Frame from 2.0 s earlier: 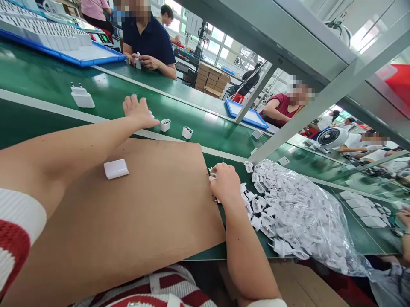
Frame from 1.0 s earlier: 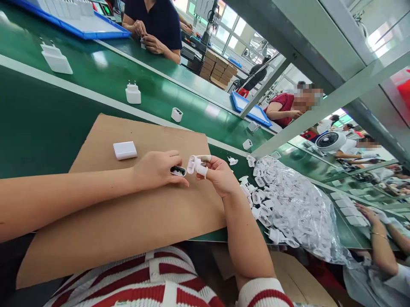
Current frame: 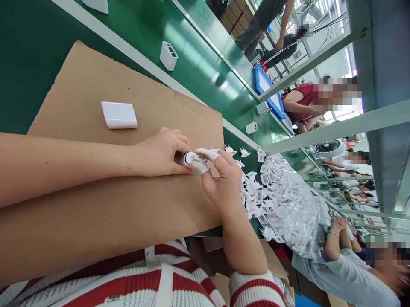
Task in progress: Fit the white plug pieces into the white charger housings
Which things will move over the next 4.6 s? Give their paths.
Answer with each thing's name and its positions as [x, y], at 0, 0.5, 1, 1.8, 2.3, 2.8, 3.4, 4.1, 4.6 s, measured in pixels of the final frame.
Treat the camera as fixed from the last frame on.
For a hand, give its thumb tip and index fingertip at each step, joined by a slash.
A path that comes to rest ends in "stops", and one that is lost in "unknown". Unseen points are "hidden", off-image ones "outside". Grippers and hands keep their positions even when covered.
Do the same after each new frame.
white charger housing: [184, 159] [185, 160] [184, 162] [209, 123] [185, 20] stops
white charger housing: [168, 56] [168, 56] [168, 56] [168, 56] [168, 56] [179, 107] [189, 157] [187, 161] [184, 161]
white two-pin plug piece: [192, 159] [199, 167] [193, 167] [218, 115] outside stops
white two-pin plug piece: hidden hidden hidden hidden hidden [248, 154] [240, 160] [204, 166] [188, 170]
left hand: [195, 170]/[188, 165] [194, 171]/[188, 165] [195, 171]/[188, 165] [196, 131]/[193, 123] [173, 31]/outside unknown
right hand: [206, 166]/[197, 155] [208, 165]/[199, 163] [208, 164]/[197, 157] [214, 158]/[220, 136] [224, 157]/[227, 144] [230, 156]/[227, 149] [219, 155]/[220, 137] [203, 159]/[204, 150] [200, 165]/[198, 151]

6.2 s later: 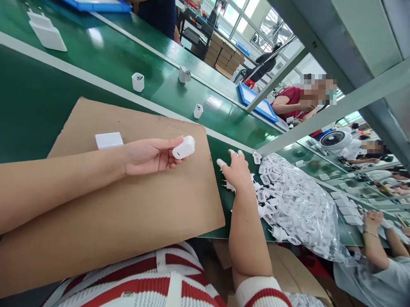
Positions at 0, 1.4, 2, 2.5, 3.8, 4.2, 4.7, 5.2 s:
white charger housing: [183, 149] [55, 30] stops
white charger housing: [138, 82] hidden [180, 164] [169, 164] [166, 171] [172, 99] [162, 80] [162, 80]
white charger housing: [198, 111] [198, 111] [198, 111] [198, 111] [198, 111] [198, 111] [178, 102] [153, 91]
white two-pin plug piece: [189, 142] [48, 14] stops
white two-pin plug piece: hidden hidden [205, 151] [156, 154] [162, 173] [173, 91] [164, 69] [164, 69]
white two-pin plug piece: hidden hidden hidden hidden hidden hidden [230, 149] [213, 151]
right hand: [222, 160]/[229, 150] [215, 163]/[209, 146] [201, 160]/[205, 147] [194, 168]/[184, 158] [194, 173]/[184, 164] [231, 156]/[228, 146] [228, 148]/[224, 143] [217, 153]/[214, 143]

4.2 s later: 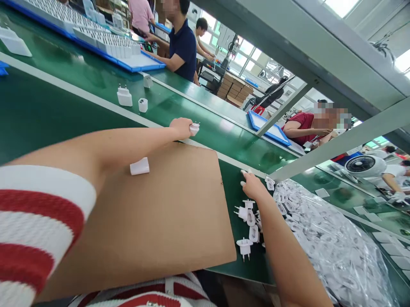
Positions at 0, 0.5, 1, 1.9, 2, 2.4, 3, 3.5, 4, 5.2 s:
white charger housing: [193, 130] [188, 118] [188, 118] [188, 118] [188, 118] [188, 118] [188, 118] hidden hidden hidden
white charger housing: [143, 105] [162, 117] [177, 126] [189, 181] [189, 181] [186, 181] [194, 182] [199, 184] [211, 140] [175, 113]
white two-pin plug piece: [195, 126] [190, 112] [190, 112] [190, 112] [190, 112] [190, 112] [190, 112] hidden hidden hidden
white two-pin plug piece: hidden [253, 167] [256, 182] [176, 166] [178, 169] [172, 171] [200, 182] [208, 182] [220, 139] [184, 111]
white two-pin plug piece: hidden hidden hidden hidden hidden hidden hidden hidden [254, 176] [274, 178]
right hand: [244, 178]/[240, 168] [241, 171]/[237, 166] [229, 177]/[227, 167] [204, 185]/[200, 178] [200, 185]/[197, 178] [203, 184]/[195, 176] [202, 186]/[200, 172] [241, 206]/[243, 193] [232, 174]/[231, 169] [240, 175]/[239, 170]

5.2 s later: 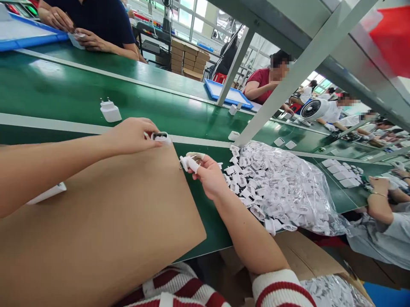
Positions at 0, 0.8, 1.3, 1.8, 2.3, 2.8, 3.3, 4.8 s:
white charger housing: hidden [136, 191] [136, 194] [164, 144] [104, 131] [11, 111] stops
white charger housing: [234, 136] [234, 136] [234, 136] [234, 136] [234, 136] [194, 129] hidden [156, 183]
white two-pin plug piece: [187, 162] [105, 196] [120, 197] [161, 143] [155, 127] [148, 110] stops
white two-pin plug piece: hidden hidden hidden hidden [198, 153] [187, 163] [177, 175] [156, 181]
right hand: [185, 162]/[187, 156] [169, 184]/[160, 180] [175, 186]/[162, 183] [204, 168]/[202, 153] [195, 164]/[196, 149] [192, 159]/[175, 159] [180, 174]/[171, 166] [167, 181]/[170, 174]

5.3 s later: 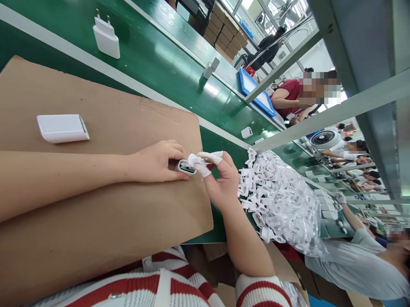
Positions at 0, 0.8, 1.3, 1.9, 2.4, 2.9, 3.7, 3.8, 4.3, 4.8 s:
white charger housing: [186, 167] [179, 167] [198, 172] [210, 84] hidden hidden hidden hidden hidden hidden
white charger housing: [247, 132] [247, 132] [247, 132] [247, 132] [227, 109] [213, 147] [179, 163] [179, 164] [166, 166] [162, 167]
white two-pin plug piece: [193, 160] [185, 165] [217, 180] [250, 73] [226, 61] stops
white two-pin plug piece: hidden hidden hidden [237, 164] [223, 155] [228, 157] [197, 170] [196, 169] [176, 165] [174, 165]
left hand: [190, 178]/[186, 171] [190, 177]/[183, 173] [194, 171]/[187, 163] [199, 88]/[179, 75] [225, 119]/[221, 102] [204, 147]/[210, 137] [182, 171]/[182, 163] [182, 172]/[182, 165] [182, 172]/[180, 168] [181, 173]/[177, 170]
right hand: [200, 165]/[197, 155] [199, 171]/[191, 169] [202, 162]/[204, 147] [234, 167]/[232, 161] [220, 154]/[223, 145] [228, 155]/[223, 153] [201, 175]/[197, 165] [201, 175]/[196, 165] [189, 168]/[181, 157] [192, 165]/[182, 164]

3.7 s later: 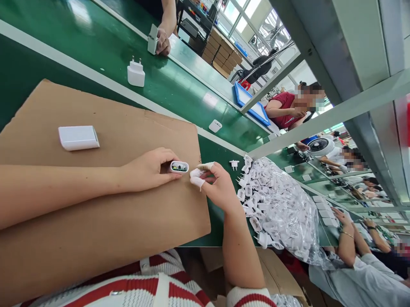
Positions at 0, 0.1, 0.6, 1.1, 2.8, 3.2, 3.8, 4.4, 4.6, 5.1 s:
white charger housing: [179, 167] [179, 168] [167, 170] [163, 171] [200, 112] stops
white charger housing: [215, 125] [215, 125] [215, 125] [215, 125] hidden [190, 144] [177, 166] [178, 167] [176, 167] [183, 168]
white two-pin plug piece: [195, 174] [195, 174] [176, 169] [175, 169] [203, 105] stops
white two-pin plug piece: hidden hidden hidden hidden [213, 151] [207, 157] [184, 165] [184, 165] [183, 165] [187, 162]
right hand: [199, 179]/[195, 170] [200, 179]/[195, 171] [188, 172]/[181, 163] [191, 170]/[182, 169] [213, 156]/[211, 143] [209, 159]/[206, 151] [194, 169]/[184, 161] [195, 170]/[183, 169] [195, 171]/[184, 168] [193, 166]/[188, 157]

